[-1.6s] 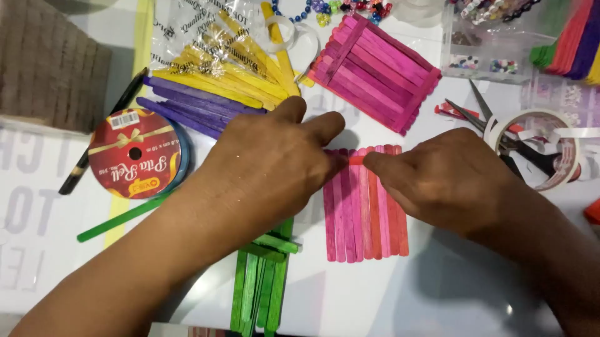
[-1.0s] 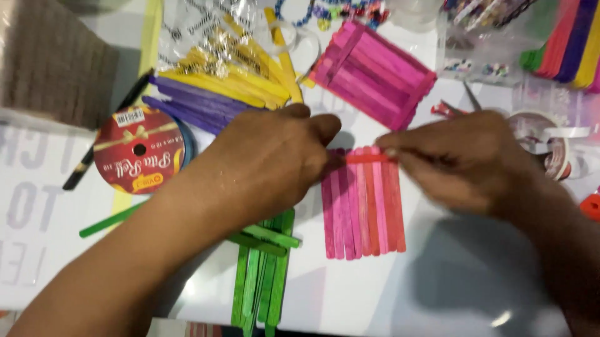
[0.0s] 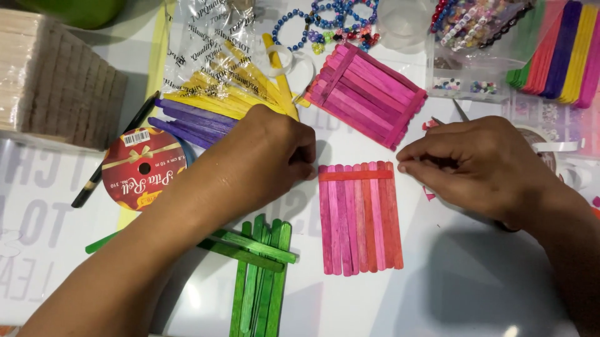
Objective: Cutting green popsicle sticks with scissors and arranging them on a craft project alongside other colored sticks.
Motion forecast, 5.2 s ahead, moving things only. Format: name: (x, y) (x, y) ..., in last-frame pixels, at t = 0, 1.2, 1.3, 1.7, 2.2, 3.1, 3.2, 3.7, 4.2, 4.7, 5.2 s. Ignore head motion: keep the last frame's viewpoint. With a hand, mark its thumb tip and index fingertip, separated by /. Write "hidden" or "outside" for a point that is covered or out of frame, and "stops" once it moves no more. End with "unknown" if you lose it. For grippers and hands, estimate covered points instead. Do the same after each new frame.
pink and red popsicle stick panel with one crosspiece: (360, 219) (354, 213) (354, 214) (355, 213) (355, 214) (340, 225) (348, 224) (352, 226) (364, 225) (359, 222) (357, 221)
left hand: (307, 170)/(307, 170) (310, 160)/(321, 164) (310, 161)/(320, 163) (313, 162)/(314, 167) (316, 162)/(317, 169) (314, 164)/(307, 174) (312, 167)/(304, 177) (351, 201)/(322, 181) (341, 211)/(352, 212) (368, 218)/(390, 194) (370, 242)/(379, 218)
right hand: (404, 167)/(399, 158) (394, 168)/(388, 163) (395, 169)/(389, 165) (394, 170)/(390, 166) (392, 170)/(386, 162) (379, 199)/(369, 192) (384, 189)/(375, 186) (396, 185)/(391, 179) (390, 185)/(389, 188) stops

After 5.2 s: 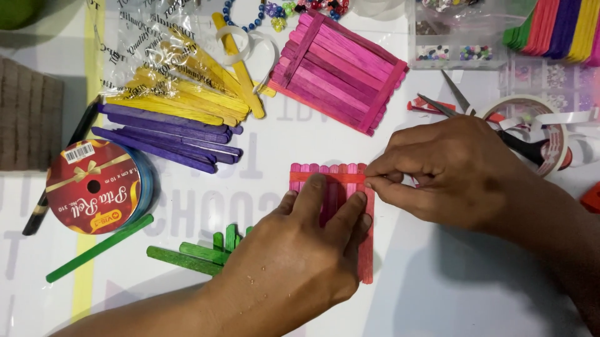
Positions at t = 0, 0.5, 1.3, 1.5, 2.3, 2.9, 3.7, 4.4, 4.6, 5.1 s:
left hand: (348, 244)/(357, 216) (344, 247)/(351, 218) (353, 249)/(358, 215) (352, 245)/(352, 224) (350, 246)/(355, 209) (351, 237)/(354, 207) (359, 249)/(360, 214) (327, 211)/(291, 161) (321, 215)/(300, 167) (317, 252)/(301, 184)
right hand: (366, 181)/(369, 183) (372, 176)/(376, 187) (367, 183)/(373, 183) (366, 186)/(372, 184) (357, 179)/(353, 179) (351, 181)/(371, 187) (375, 156)/(386, 165) (379, 175)/(371, 151) (380, 174)/(376, 147) (364, 242)/(349, 151)

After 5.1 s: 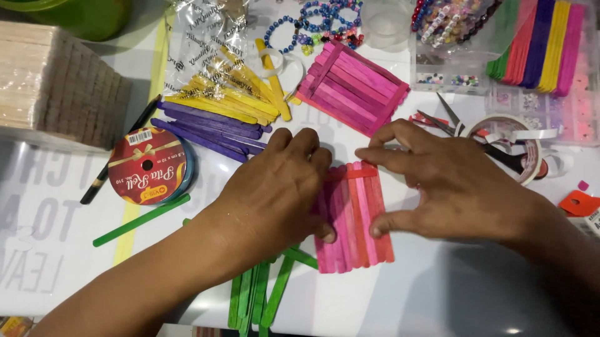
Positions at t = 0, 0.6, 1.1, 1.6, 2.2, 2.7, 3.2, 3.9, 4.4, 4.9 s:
pink and red popsicle stick panel with one crosspiece: (351, 217) (357, 217) (357, 217) (363, 228) (390, 180) (383, 185) (386, 190) (382, 188) (378, 194) (376, 184)
left hand: (329, 238)/(319, 177) (306, 251)/(337, 142) (333, 242)/(322, 175) (338, 260)/(325, 183) (379, 180)/(383, 173) (376, 172)/(382, 165) (377, 169)/(376, 171) (379, 174)/(375, 171) (376, 172)/(372, 182) (368, 161)/(373, 159)
right hand: (371, 232)/(361, 154) (385, 242)/(364, 149) (380, 246)/(373, 157) (381, 252)/(368, 153) (403, 184)/(407, 161) (390, 165)/(388, 156) (393, 171)/(391, 160) (398, 159)/(395, 157) (397, 165)/(396, 167) (413, 151)/(408, 154)

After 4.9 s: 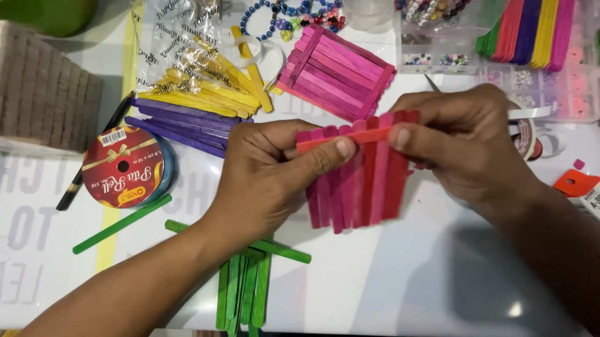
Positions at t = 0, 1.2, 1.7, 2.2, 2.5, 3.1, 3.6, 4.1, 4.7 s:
pink and red popsicle stick panel with one crosspiece: (358, 173) (370, 175) (367, 173) (369, 181) (371, 185) (368, 181) (370, 181) (370, 166) (358, 139)
left hand: (347, 150)/(353, 148) (360, 162)/(360, 147) (357, 158)/(362, 142) (365, 164)/(363, 171) (364, 167)/(364, 172) (360, 167)/(363, 158) (355, 157)/(334, 190) (335, 131)/(295, 177) (351, 150)/(352, 128)
right hand: (396, 136)/(391, 140) (379, 147)/(378, 145) (378, 143)/(376, 139) (371, 161)/(378, 156) (371, 161)/(379, 160) (383, 159)/(384, 158) (397, 150)/(386, 142) (413, 124)/(407, 128) (380, 144)/(375, 120)

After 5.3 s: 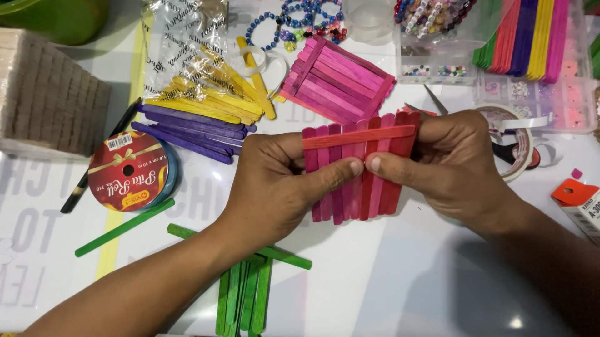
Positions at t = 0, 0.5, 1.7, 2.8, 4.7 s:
pink and red popsicle stick panel with one crosspiece: (358, 169) (359, 168) (343, 192) (328, 177) (334, 173)
left hand: (358, 166)/(362, 151) (356, 165)/(359, 146) (337, 211)/(363, 165) (328, 203)/(336, 198) (348, 194)/(364, 181)
right hand: (372, 164)/(370, 143) (369, 168)/(369, 148) (377, 131)/(375, 116) (374, 187)/(371, 181) (554, 25)/(543, 14)

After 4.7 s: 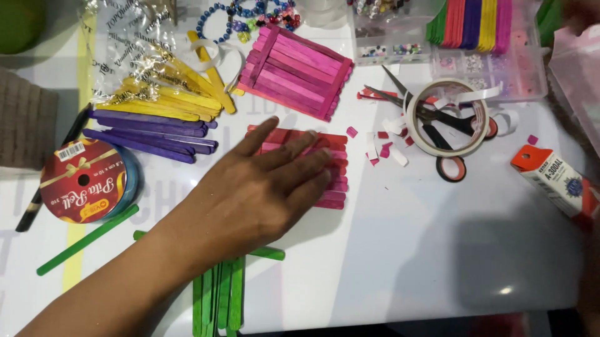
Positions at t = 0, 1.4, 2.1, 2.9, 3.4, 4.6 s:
scissors with black and red handles: (428, 115) (420, 133) (423, 134) (461, 171) (454, 178) (454, 178)
white tape roll: (447, 117) (461, 155) (467, 154) (492, 159) (489, 180) (489, 180)
left hand: (313, 187)/(327, 172) outside (193, 64)/(212, 56) (244, 100)/(258, 96) (242, 97)/(258, 91) (242, 120)/(244, 123)
right hand: outside (396, 143)/(390, 109) (419, 132)/(415, 116) (458, 169)/(453, 172) (521, 23)/(512, 15) (369, 125)/(362, 102)

